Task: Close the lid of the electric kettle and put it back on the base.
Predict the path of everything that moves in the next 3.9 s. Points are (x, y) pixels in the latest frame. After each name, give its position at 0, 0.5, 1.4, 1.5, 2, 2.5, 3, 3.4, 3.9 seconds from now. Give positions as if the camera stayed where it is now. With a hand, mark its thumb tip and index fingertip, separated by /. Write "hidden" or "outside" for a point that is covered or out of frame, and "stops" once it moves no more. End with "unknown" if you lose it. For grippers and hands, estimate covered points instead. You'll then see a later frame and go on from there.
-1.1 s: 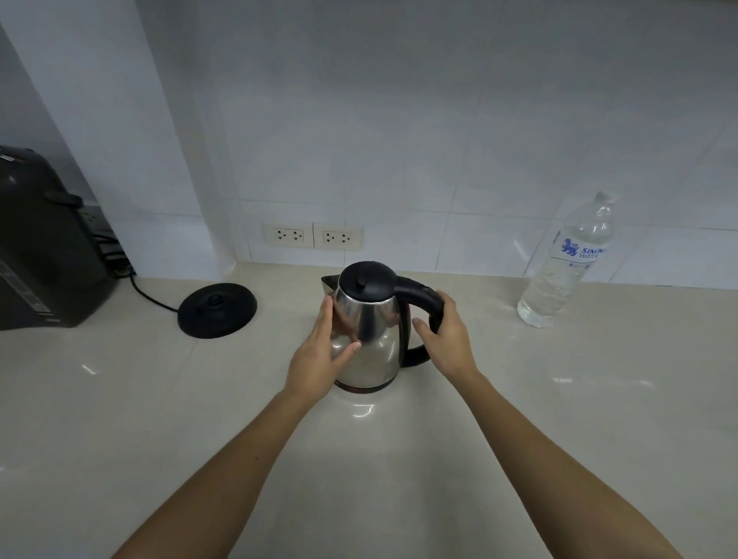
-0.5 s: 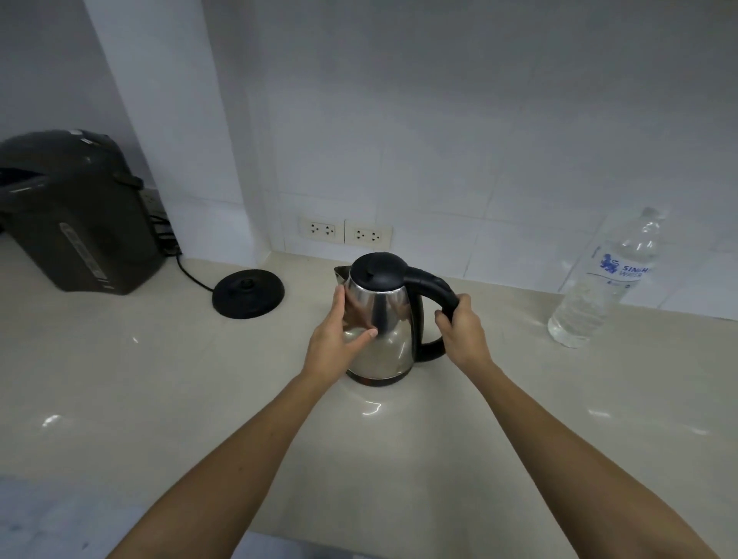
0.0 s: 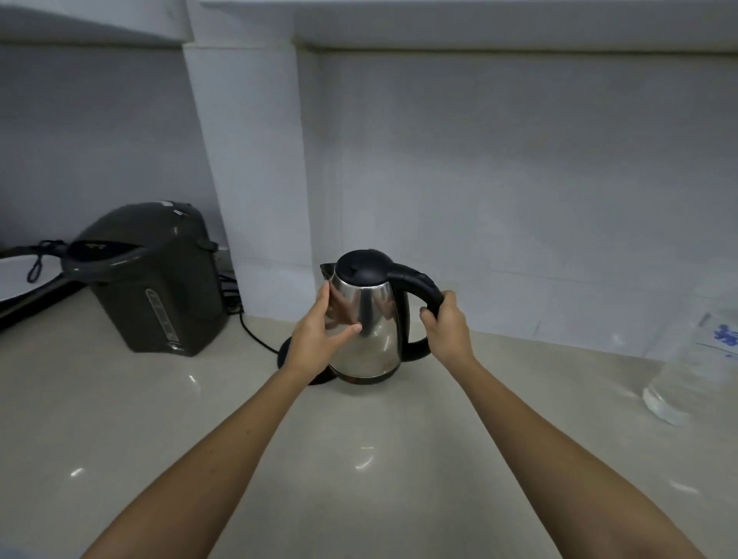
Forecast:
stainless steel electric kettle with black handle: (367, 317) (308, 307) (299, 313) (299, 313) (301, 314) (297, 313) (297, 314) stops
left hand: (362, 327)/(333, 277) (301, 316)/(290, 272) (291, 315)/(282, 275) (295, 315)/(281, 275) (298, 318)/(274, 282) (298, 320)/(274, 282) (299, 320)/(275, 282) (300, 321)/(275, 284) (298, 291)/(282, 263)
right hand: (427, 309)/(432, 308) (362, 309)/(366, 309) (351, 314)/(356, 315) (351, 309)/(359, 309) (354, 307)/(365, 304) (344, 304)/(360, 274) (337, 311)/(356, 280) (337, 313)/(351, 276) (372, 301)/(392, 271)

